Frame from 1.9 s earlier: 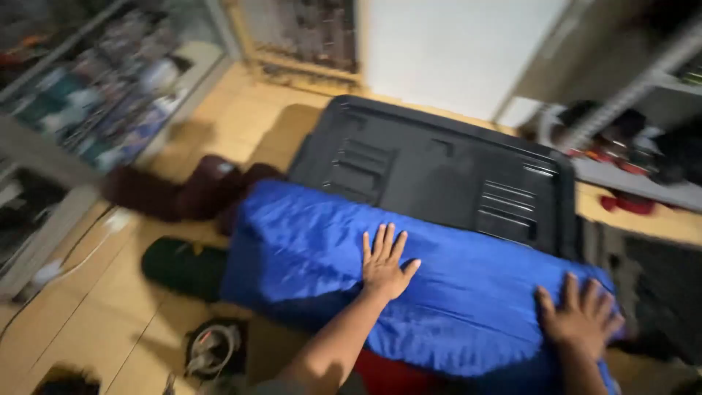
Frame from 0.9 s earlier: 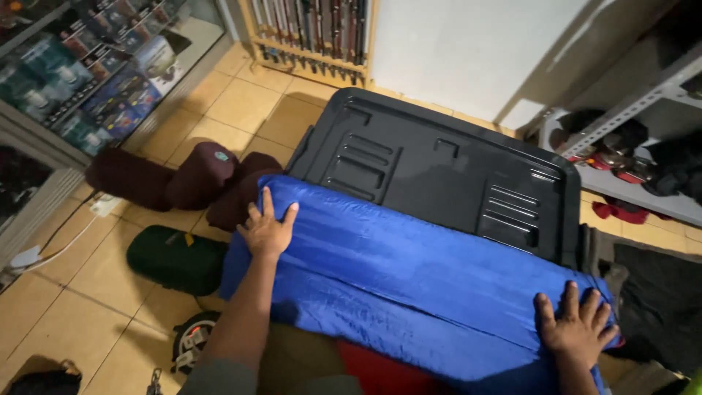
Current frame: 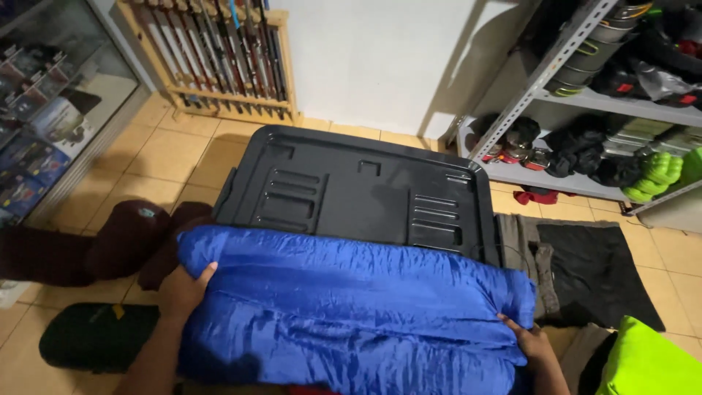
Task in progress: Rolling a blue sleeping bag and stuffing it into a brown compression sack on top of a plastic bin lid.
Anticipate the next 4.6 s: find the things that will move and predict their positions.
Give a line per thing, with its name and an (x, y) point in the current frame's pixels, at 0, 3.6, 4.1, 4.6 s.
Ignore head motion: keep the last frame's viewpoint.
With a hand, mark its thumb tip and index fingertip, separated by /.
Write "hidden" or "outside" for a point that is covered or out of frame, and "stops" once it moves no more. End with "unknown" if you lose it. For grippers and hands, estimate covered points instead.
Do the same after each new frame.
blue sleeping bag: (353, 309) (347, 245) (355, 233) (350, 231)
left hand: (211, 266)/(198, 273) (346, 337)/(351, 307) (315, 373)/(342, 326) (323, 334)/(335, 322)
right hand: (505, 319)/(509, 326) outside (368, 349)/(364, 320) (373, 338)/(370, 332)

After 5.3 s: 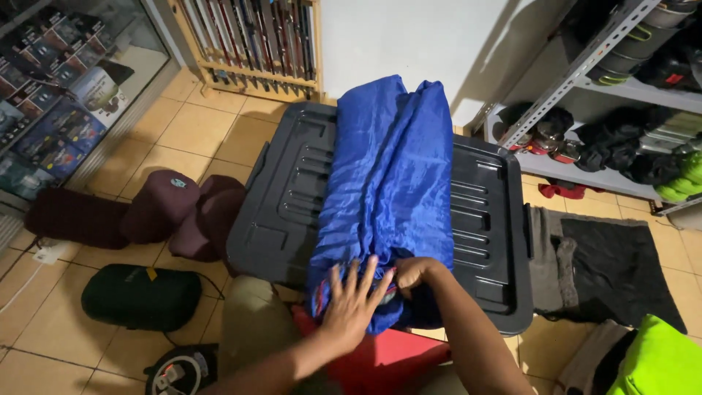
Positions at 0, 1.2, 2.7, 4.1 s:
blue sleeping bag: (384, 204) (384, 208) (381, 186) (387, 190)
left hand: (362, 321)/(388, 272) (379, 311)/(364, 296) (354, 281)/(373, 253) (355, 289)/(363, 262)
right hand: (407, 303)/(403, 290) (398, 321)/(397, 275) (422, 305)/(427, 259) (379, 243)/(375, 242)

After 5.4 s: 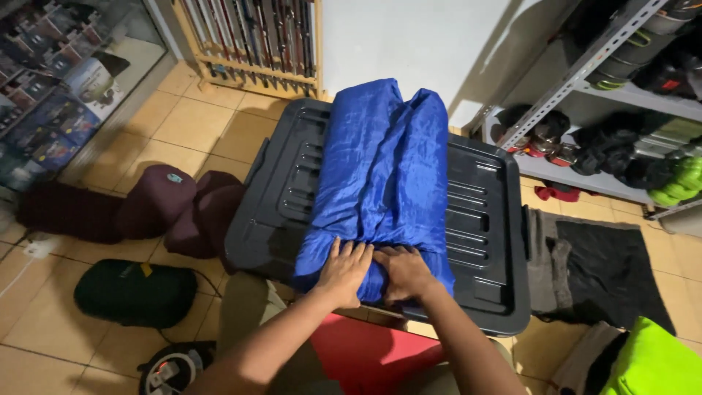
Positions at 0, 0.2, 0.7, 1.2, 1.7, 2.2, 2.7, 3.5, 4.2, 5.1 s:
blue sleeping bag: (380, 193) (380, 197) (380, 204) (386, 210) (382, 208) (378, 203) (376, 214) (379, 204) (380, 202) (392, 230)
left hand: (353, 301)/(368, 246) (355, 293)/(364, 259) (360, 293)/(368, 257) (369, 307)/(372, 267) (376, 312)/(388, 262) (371, 294)/(366, 261) (374, 290)/(360, 275) (334, 284)/(341, 229) (337, 272)/(342, 225) (385, 306)/(374, 256)
right hand: (386, 300)/(373, 257) (389, 306)/(374, 254) (413, 304)/(403, 260) (423, 313)/(409, 269) (421, 307)/(403, 267) (420, 305)/(405, 252) (390, 321)/(380, 259) (390, 291)/(384, 237) (408, 274)/(443, 243) (433, 288)/(455, 261)

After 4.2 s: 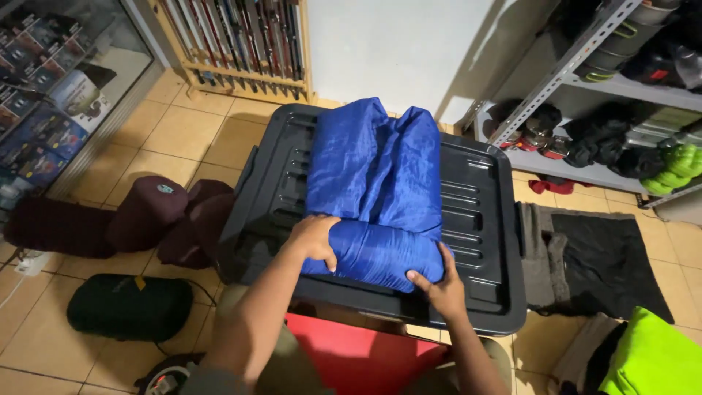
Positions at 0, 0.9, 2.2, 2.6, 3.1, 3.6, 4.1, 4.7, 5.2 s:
blue sleeping bag: (375, 200) (388, 228) (376, 226) (369, 226) (374, 229) (368, 236) (372, 240) (370, 243) (367, 232)
left hand: (334, 269)/(339, 223) (381, 301)/(371, 253) (365, 292)/(361, 264) (368, 294)/(359, 268) (368, 300)/(361, 285) (364, 293)/(354, 279) (362, 288)/(352, 262) (357, 291)/(352, 260) (361, 282)/(349, 252)
right hand: (404, 269)/(437, 239) (428, 284)/(450, 257) (387, 249)/(386, 230) (388, 198)/(412, 177) (338, 193)/(364, 168) (355, 217)/(369, 186) (433, 316)/(447, 267) (410, 337)/(409, 270) (422, 307)/(388, 244)

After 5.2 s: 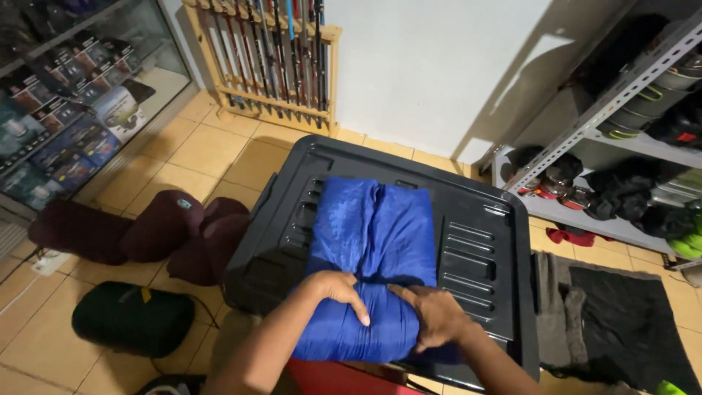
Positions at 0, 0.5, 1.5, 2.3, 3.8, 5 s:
blue sleeping bag: (371, 270) (378, 268) (388, 276) (385, 275) (388, 274) (394, 303)
left hand: (362, 322)/(352, 288) (325, 344)/(344, 279) (402, 299)/(379, 263) (410, 306)/(382, 284) (340, 287)/(319, 264) (374, 258)/(356, 237)
right hand: (422, 353)/(391, 283) (425, 339)/(399, 288) (427, 330)/(406, 304) (368, 242)/(390, 228) (420, 343)/(445, 292) (434, 313)/(439, 297)

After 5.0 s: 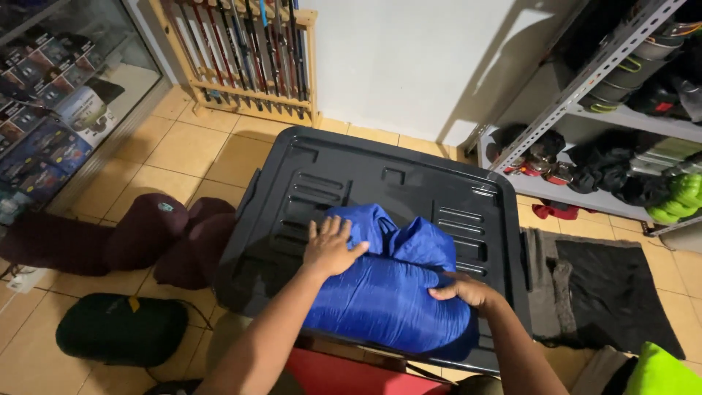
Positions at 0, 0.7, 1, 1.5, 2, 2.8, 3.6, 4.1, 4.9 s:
blue sleeping bag: (386, 285) (382, 296) (379, 291) (375, 294) (380, 295) (377, 315) (377, 287) (386, 273) (374, 292)
left hand: (364, 242)/(346, 222) (407, 266)/(374, 258) (410, 271)/(384, 254) (406, 272)/(384, 271) (394, 276)/(378, 267) (388, 282)/(377, 272) (392, 273)/(379, 245) (399, 241)/(385, 231) (400, 240)/(368, 248)
right hand: (426, 293)/(431, 277) (412, 255)/(437, 237) (404, 272)/(400, 267) (402, 269)/(396, 244) (396, 350)/(395, 302) (406, 352)/(385, 285) (397, 299)/(394, 254) (414, 266)/(426, 249) (421, 263)/(435, 259)

